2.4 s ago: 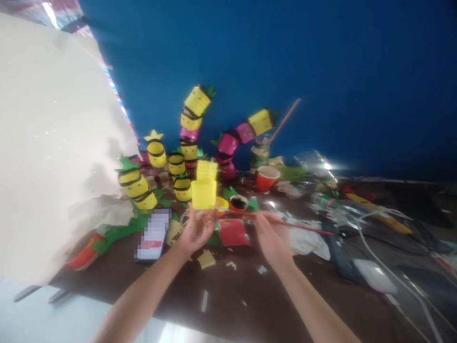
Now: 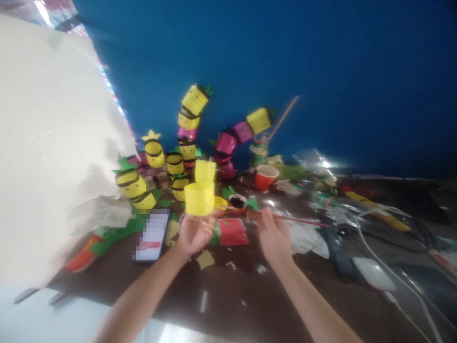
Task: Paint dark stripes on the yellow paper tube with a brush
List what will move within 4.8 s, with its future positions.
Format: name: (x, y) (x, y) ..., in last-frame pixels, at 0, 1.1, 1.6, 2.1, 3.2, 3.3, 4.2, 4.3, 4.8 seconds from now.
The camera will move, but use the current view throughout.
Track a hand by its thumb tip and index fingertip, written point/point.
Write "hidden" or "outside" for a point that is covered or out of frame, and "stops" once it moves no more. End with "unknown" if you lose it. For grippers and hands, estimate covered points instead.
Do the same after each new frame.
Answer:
red-handled paintbrush: (271, 216) (267, 215) (268, 216) (269, 217) (269, 214) (269, 214) (271, 214) (270, 214) (288, 216)
right hand: (263, 208)/(257, 213) (262, 211)/(258, 212) (260, 212)/(256, 213) (263, 208)/(256, 213) (265, 207)/(259, 212) (264, 206)/(258, 211) (268, 207)/(262, 211) (266, 207)/(260, 211) (272, 204)/(265, 205)

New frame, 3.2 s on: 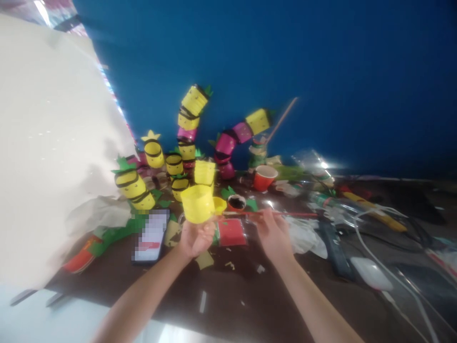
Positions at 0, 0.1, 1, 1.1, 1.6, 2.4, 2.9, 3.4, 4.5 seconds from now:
yellow paper tube: (198, 204) (199, 205) (200, 205) (200, 206) (198, 204) (230, 211) (234, 216) hidden (225, 215)
red-handled paintbrush: (268, 214) (267, 214) (270, 214) (268, 214) (287, 215) (277, 224) (278, 223) hidden (253, 223)
left hand: (203, 214)/(215, 211) (203, 213)/(214, 211) (204, 214)/(214, 213) (204, 213)/(214, 213) (202, 212)/(213, 211) (208, 221)/(220, 216) (212, 221)/(230, 220) (218, 238)/(211, 196) (211, 226)/(217, 223)
right hand: (264, 207)/(257, 212) (263, 206)/(256, 211) (267, 207)/(260, 211) (265, 207)/(259, 211) (271, 204)/(264, 206) (228, 240)/(252, 214) (235, 234)/(244, 223) unknown

